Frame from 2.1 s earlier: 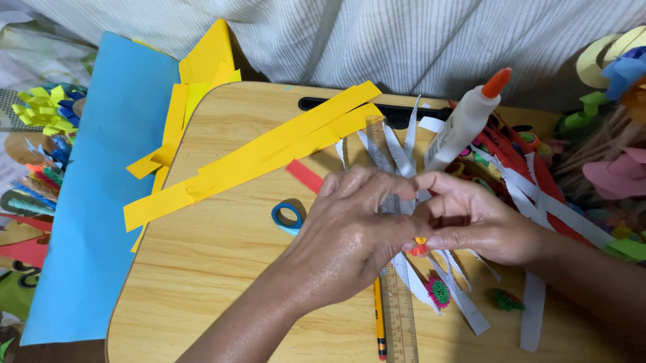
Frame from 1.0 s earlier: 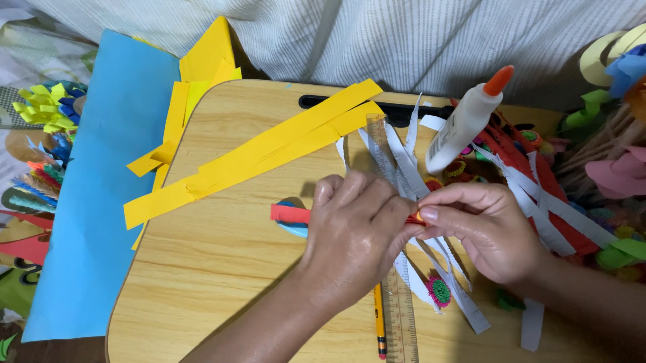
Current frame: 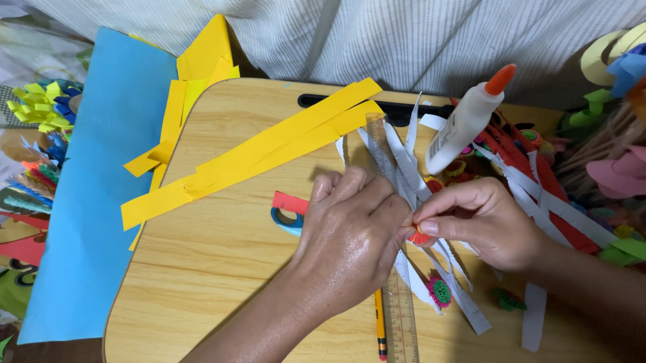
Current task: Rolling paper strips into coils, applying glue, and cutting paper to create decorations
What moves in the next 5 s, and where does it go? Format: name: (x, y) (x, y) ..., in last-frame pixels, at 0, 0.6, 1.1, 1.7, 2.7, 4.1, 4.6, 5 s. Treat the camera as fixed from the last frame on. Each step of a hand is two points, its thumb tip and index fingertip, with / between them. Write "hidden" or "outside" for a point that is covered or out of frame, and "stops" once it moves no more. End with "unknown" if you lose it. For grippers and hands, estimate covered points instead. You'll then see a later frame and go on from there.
red fringed paper coil with yellow center: (419, 233) (419, 243) (402, 208) (416, 219) (420, 230) (404, 211) (418, 220) (420, 212)
left hand: (412, 219)/(395, 223) (405, 229)/(433, 223) (401, 206)/(393, 202) (428, 214)/(397, 219) (410, 219)/(399, 222) (410, 208)/(388, 205) (432, 219)/(399, 220) (416, 217)/(395, 215)
right hand: (423, 228)/(414, 222) (428, 234)/(404, 195) (432, 213)/(408, 186) (424, 221)/(417, 213) (424, 227)/(417, 219) (430, 215)/(406, 200) (428, 217)/(419, 211) (432, 210)/(424, 201)

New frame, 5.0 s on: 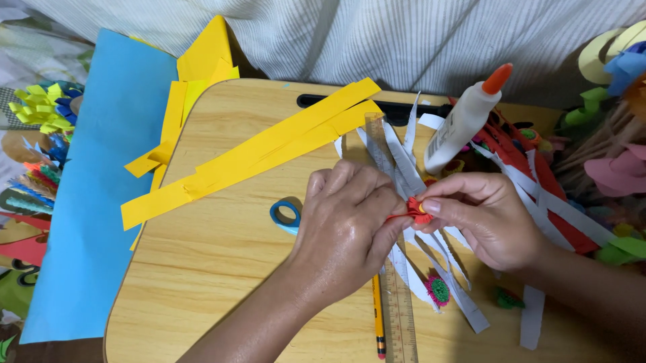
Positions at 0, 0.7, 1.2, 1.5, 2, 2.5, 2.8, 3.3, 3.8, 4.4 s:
red fringed paper coil with yellow center: (418, 210) (421, 232) (420, 240) (406, 215) (408, 213) (415, 212) (415, 211) (417, 230) (416, 225) (400, 210)
left hand: (413, 215)/(392, 213) (410, 222)/(397, 225) (405, 231)/(428, 220) (405, 217)/(407, 213) (415, 210)/(392, 210) (418, 219)/(391, 212) (409, 216)/(393, 218) (409, 220)/(394, 223) (408, 219)/(422, 205) (401, 211)/(399, 209)
right hand: (430, 208)/(422, 199) (425, 227)/(416, 220) (428, 229)/(409, 200) (428, 210)/(405, 176) (428, 217)/(410, 201) (429, 210)/(420, 199) (428, 212)/(419, 200) (423, 227)/(415, 217) (427, 224)/(407, 205) (427, 213)/(406, 182)

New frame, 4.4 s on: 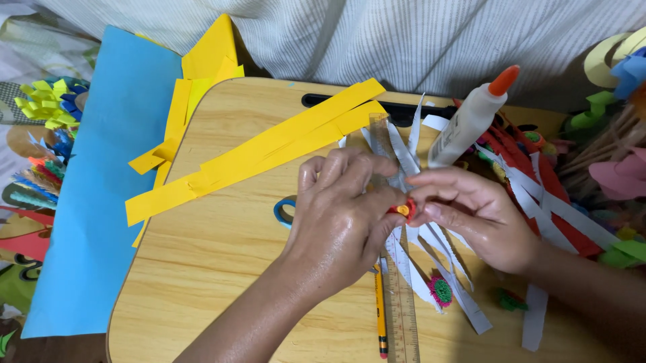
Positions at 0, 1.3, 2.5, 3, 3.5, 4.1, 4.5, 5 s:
red fringed paper coil with yellow center: (405, 210) (419, 207) (419, 205) (420, 215) (420, 215) (417, 206) (418, 205) (421, 220)
left hand: (406, 211)/(405, 208) (416, 213)/(407, 204) (418, 212)/(408, 220) (411, 218)/(406, 221) (407, 222)/(400, 223) (412, 221)/(403, 226) (411, 216)/(410, 224) (411, 211)/(405, 220)
right hand: (432, 213)/(410, 182) (430, 211)/(423, 195) (430, 213)/(423, 196) (430, 216)/(421, 201) (420, 236)/(415, 207) (427, 214)/(423, 198) (423, 218)/(422, 199) (427, 224)/(419, 208)

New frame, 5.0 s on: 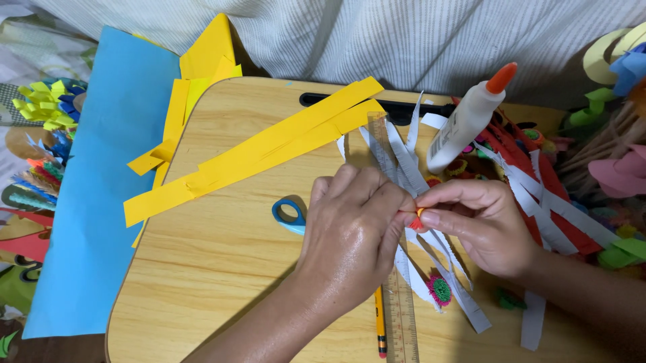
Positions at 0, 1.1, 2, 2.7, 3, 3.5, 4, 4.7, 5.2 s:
red fringed paper coil with yellow center: (419, 217) (426, 214) (424, 211) (412, 209) (403, 204) (414, 208) (419, 203) (417, 219) (416, 227)
left hand: (408, 208)/(403, 216) (412, 207)/(403, 215) (415, 211)/(403, 213) (412, 207)/(403, 200) (407, 203)/(389, 203) (421, 212)/(399, 211) (418, 213)/(407, 220) (413, 215)/(397, 219) (414, 223)/(427, 214)
right hand: (425, 221)/(418, 204) (419, 230)/(419, 208) (420, 229)/(419, 207) (424, 217)/(413, 189) (426, 215)/(410, 194) (427, 209)/(418, 199) (429, 203)/(423, 192) (428, 218)/(415, 206) (425, 223)/(407, 178)

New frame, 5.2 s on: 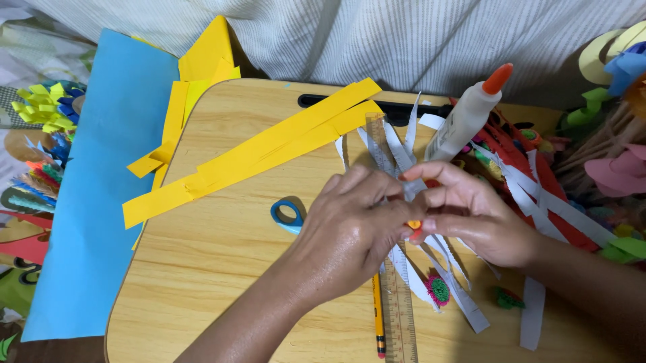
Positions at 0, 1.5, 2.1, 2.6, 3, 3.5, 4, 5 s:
red fringed paper coil with yellow center: (415, 228) (419, 203) (419, 214) (420, 227) (409, 213) (403, 200) (410, 209) (420, 212)
left hand: (412, 223)/(425, 215) (416, 212)/(405, 206) (409, 214)/(396, 218) (414, 224)/(424, 205) (407, 214)/(414, 206) (404, 202)/(395, 195) (416, 211)/(404, 202) (411, 210)/(406, 214)
right hand: (424, 223)/(405, 179) (431, 203)/(426, 191) (429, 215)/(421, 203) (431, 229)/(419, 216) (426, 215)/(407, 174) (425, 211)/(408, 189) (427, 215)/(416, 194) (428, 212)/(420, 198)

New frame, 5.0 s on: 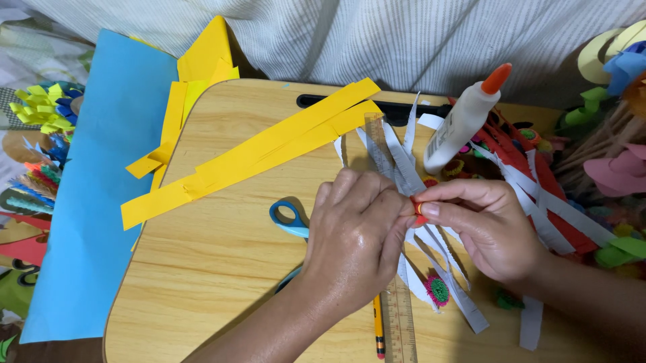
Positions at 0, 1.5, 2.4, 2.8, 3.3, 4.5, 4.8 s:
red fringed paper coil with yellow center: (419, 213) (504, 275) (439, 212) (426, 222) (424, 224) (433, 213) (431, 214)
white glue bottle with orange tip: (461, 122) (461, 122) (320, 104) (337, 135) (347, 140) (328, 143) (326, 141)
left hand: (410, 210)/(405, 215) (450, 136)/(513, 132) (365, 143)/(349, 117) (379, 175)/(372, 154) (389, 182)/(378, 162) (361, 171)/(349, 150) (360, 168)/(348, 150)
right hand: (428, 212)/(419, 198) (516, 271)/(494, 264) (443, 216)/(444, 210) (432, 229)/(431, 221) (434, 232)/(429, 223) (432, 220)/(438, 211) (430, 222)/(436, 214)

